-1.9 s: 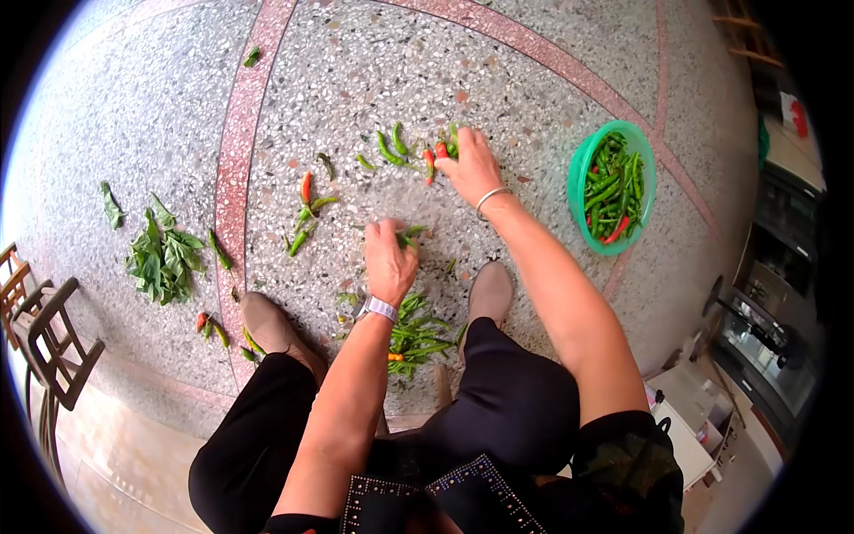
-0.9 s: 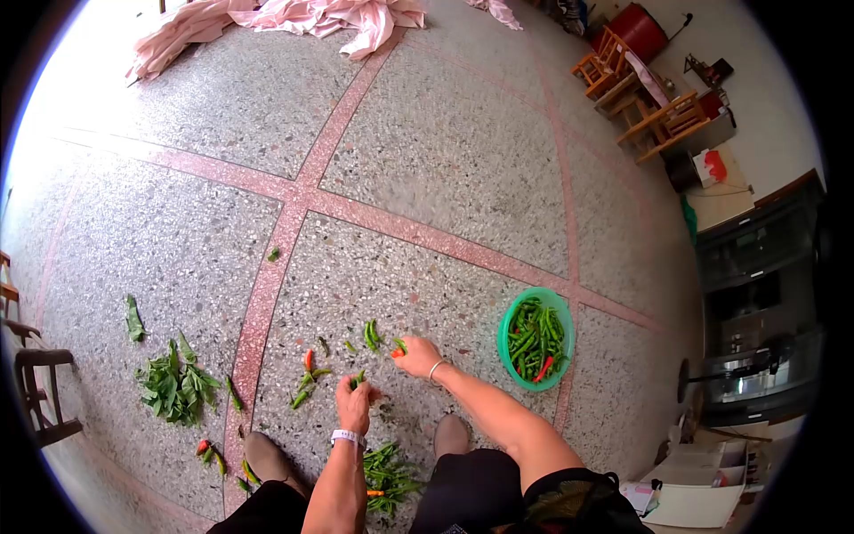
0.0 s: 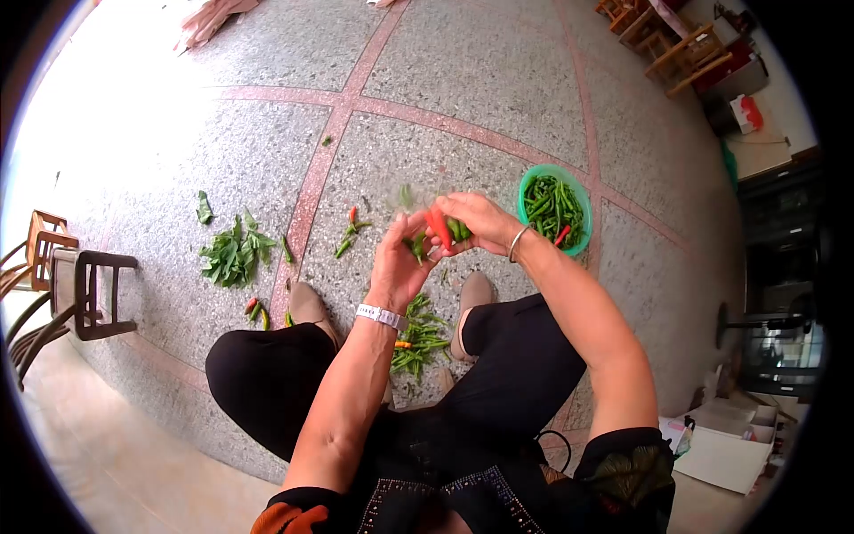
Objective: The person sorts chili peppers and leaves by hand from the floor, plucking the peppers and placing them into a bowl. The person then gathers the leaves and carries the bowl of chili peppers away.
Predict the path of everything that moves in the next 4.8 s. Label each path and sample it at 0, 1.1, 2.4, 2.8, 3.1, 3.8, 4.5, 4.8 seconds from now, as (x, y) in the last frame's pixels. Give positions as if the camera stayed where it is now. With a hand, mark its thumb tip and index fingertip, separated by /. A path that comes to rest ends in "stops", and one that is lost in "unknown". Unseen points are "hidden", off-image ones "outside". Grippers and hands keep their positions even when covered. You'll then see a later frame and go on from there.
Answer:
handful of red and green chilies: (447, 230) (462, 248) (561, 195) hidden hidden hidden hidden hidden
short green chili: (419, 246) (421, 288) hidden hidden hidden hidden hidden hidden
small orange-red chili: (352, 214) (352, 214) (352, 214) (352, 214) (352, 214) (352, 214) (353, 233) (378, 260)
curved green chili: (402, 195) (402, 195) (402, 195) (402, 195) (402, 192) (365, 213) (347, 217) (354, 224)
slender green chili: (408, 192) (408, 192) (408, 192) (408, 192) (407, 191) (381, 199) (357, 220) (368, 236)
left hand: (399, 214)/(430, 216) (399, 248)/(434, 253) (316, 219)/(314, 214) (326, 255)/(328, 253) (332, 254)/(330, 252) (336, 249)/(332, 242) (332, 234)/(335, 233) (325, 249)/(325, 246)
right hand: (440, 202)/(433, 217) (446, 262)/(449, 254) (566, 196)/(564, 188) (413, 204)/(413, 201) (401, 202)/(412, 189) (355, 216)/(366, 214) (347, 227)/(350, 231) (362, 244)/(364, 243)

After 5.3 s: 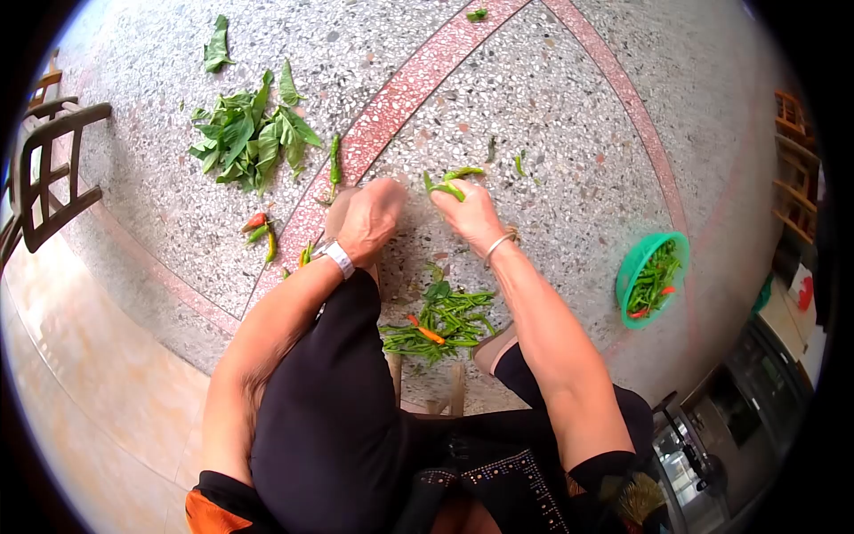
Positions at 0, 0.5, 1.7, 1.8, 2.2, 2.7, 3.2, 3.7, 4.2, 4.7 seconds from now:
small orange-red chili: (460, 223) (460, 223) (460, 223) (460, 223) (448, 225) (455, 238) (437, 234) (447, 231) stops
slender green chili: (448, 191) (470, 202) hidden hidden hidden hidden hidden hidden hidden hidden
long green chili: (335, 160) (335, 160) (335, 160) (335, 160) (335, 160) (335, 160) (335, 160) (335, 160) (335, 147) (420, 177)
left hand: (395, 201)/(398, 195) (431, 200)/(438, 200) (420, 224)/(420, 220) (416, 226)/(416, 222) (453, 232)/(457, 213) (447, 241)/(456, 233) (438, 235)/(437, 237) (433, 258)/(443, 235) (363, 179)/(354, 165) (402, 195)/(403, 186)
right hand: (435, 199)/(437, 196) (447, 207)/(441, 211) (507, 241)/(516, 237) (476, 239)/(487, 228) (458, 243)/(460, 236) (463, 252)/(467, 240) (476, 223)/(476, 204) (492, 191)/(497, 188) (479, 226)/(477, 217) (508, 275)/(505, 268)

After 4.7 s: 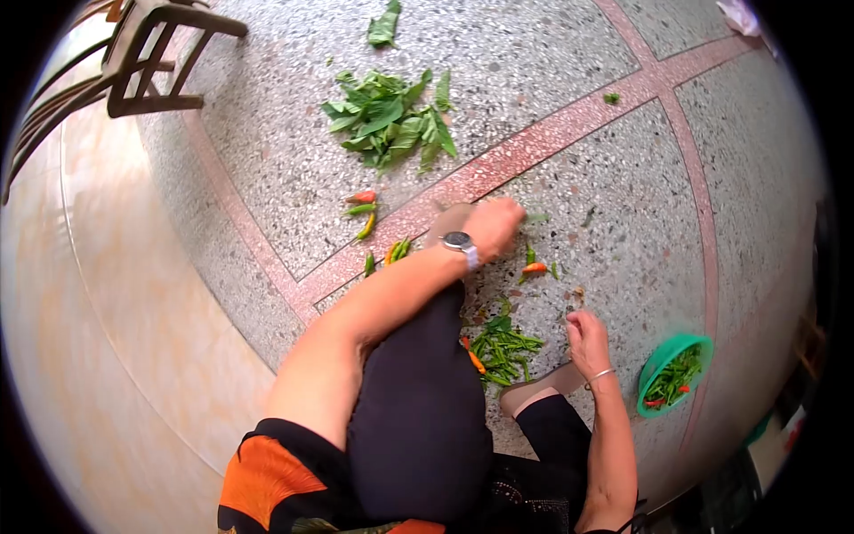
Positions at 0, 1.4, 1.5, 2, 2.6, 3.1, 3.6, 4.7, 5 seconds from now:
long green chili: (532, 218) (538, 189) stops
pointed green chili: (403, 248) (403, 248) (403, 248) (403, 248) (403, 248) (403, 248) (397, 261) (380, 253) (381, 252)
left hand: (513, 227)/(516, 220) (354, 236)/(360, 227) (354, 233)/(354, 224) (344, 244)/(341, 237) (367, 270)/(357, 263) (375, 267)/(371, 259) (391, 267)/(388, 263) stops
right hand: (572, 326)/(571, 320) (577, 404)/(578, 395) (577, 404)/(578, 394) (577, 404)/(578, 394) (571, 402)/(572, 392) (568, 401)/(571, 391) stops

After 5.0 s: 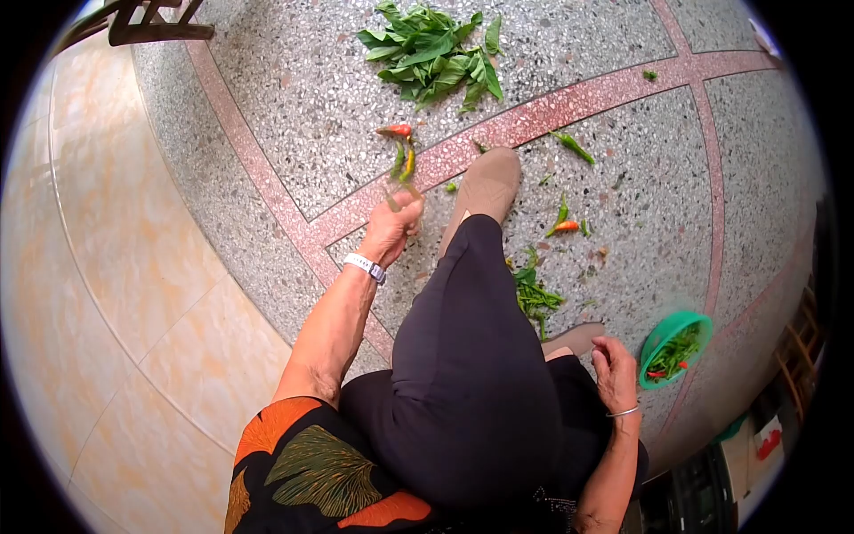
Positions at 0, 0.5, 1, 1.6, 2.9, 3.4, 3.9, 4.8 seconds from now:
pointed green chili: (410, 191) (420, 192) (463, 198) (353, 126) (520, 395) (339, 453) (374, 415) (624, 385)
thin orange-yellow chili: (418, 206) (420, 179) (420, 179) (422, 184) hidden hidden hidden hidden
left hand: (419, 203)/(422, 202) (422, 195)/(417, 181) (450, 198)/(451, 187) (353, 131)/(357, 129) (526, 403)/(515, 380) (363, 448)/(363, 428) (413, 413)/(404, 393) (611, 397)/(604, 376)
right hand: (598, 354)/(599, 344) (597, 354)/(598, 344) (595, 352)/(596, 342) (598, 358)/(599, 349) (662, 430)/(663, 418) (656, 416)/(660, 405) (652, 422)/(653, 413) (648, 434)/(649, 426)

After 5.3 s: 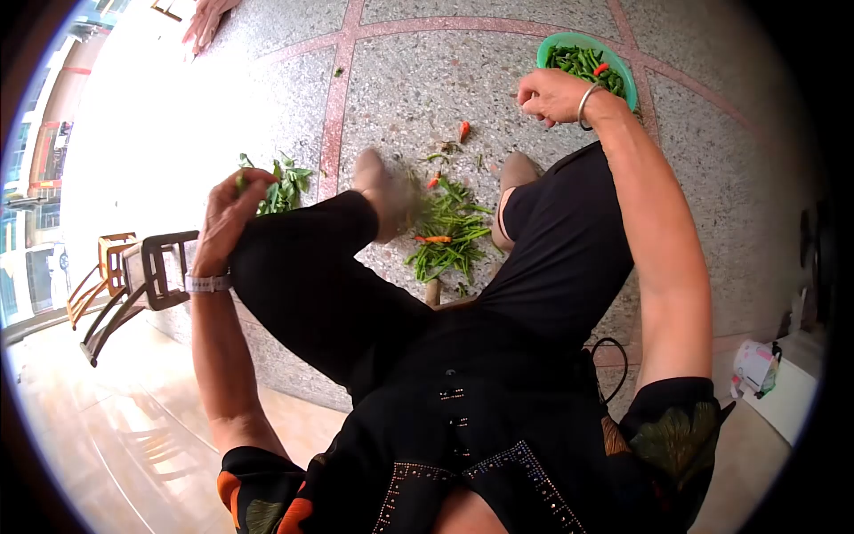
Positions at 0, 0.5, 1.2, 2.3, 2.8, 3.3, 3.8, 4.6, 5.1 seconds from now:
pointed green chili: (242, 182) (230, 187) (218, 185) (211, 198) (213, 198) (221, 192) (227, 186) (156, 277) (154, 270)
pile of thin green chilies and stems: (448, 231) (448, 231) (445, 231) (444, 231) (426, 183) stops
left hand: (265, 182)/(273, 181) (250, 185)/(262, 184) (240, 176)/(243, 176) (236, 188)/(236, 184) (238, 190)/(238, 186) (241, 181)/(242, 182) (240, 180)/(238, 182) (158, 268)/(167, 266) (162, 257)/(170, 258)
right hand: (526, 107)/(527, 108) (483, 136)/(481, 134) (470, 205)/(470, 204) (449, 272)/(433, 266) (454, 274)/(449, 277) (438, 194)/(435, 193) (478, 208)/(475, 200) (401, 189)/(422, 193) (401, 170)/(404, 168)

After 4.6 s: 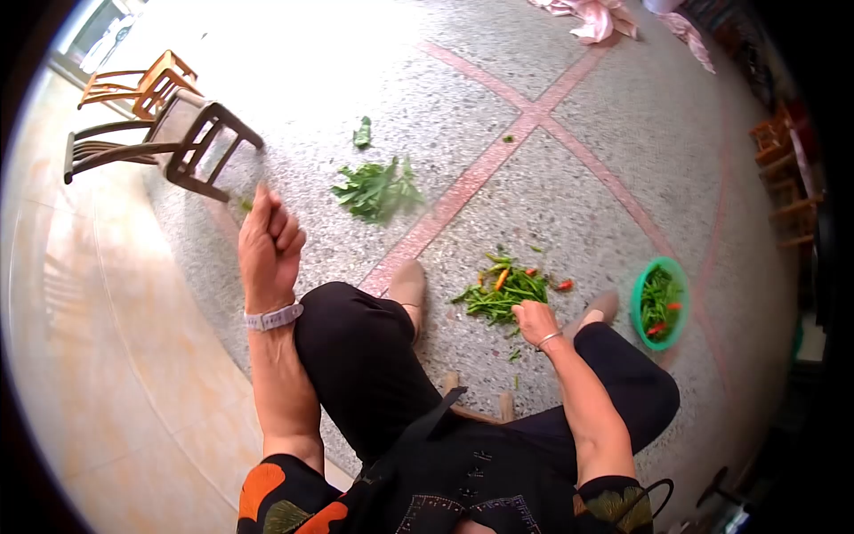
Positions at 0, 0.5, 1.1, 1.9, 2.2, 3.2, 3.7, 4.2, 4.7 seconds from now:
green plastic bowl of chilies: (660, 303) (660, 303) (660, 303) (657, 302) (635, 297) (628, 291) stops
pointed green chili: (246, 204) (257, 199) (438, 175) (488, 162) (509, 164) (500, 156) (494, 155) stops
left hand: (258, 195)/(273, 207) (279, 192)/(291, 207) (458, 187)/(463, 192) (496, 168)/(494, 177) (515, 173)/(514, 182) (504, 168)/(507, 174) stops
right hand: (512, 306)/(520, 318) (535, 302)/(536, 300) (655, 351)/(651, 355) (637, 320)/(640, 328) (627, 335)/(633, 336) (660, 290)/(659, 288) (644, 276)/(645, 272) (654, 291)/(651, 289) (614, 333)/(618, 330)

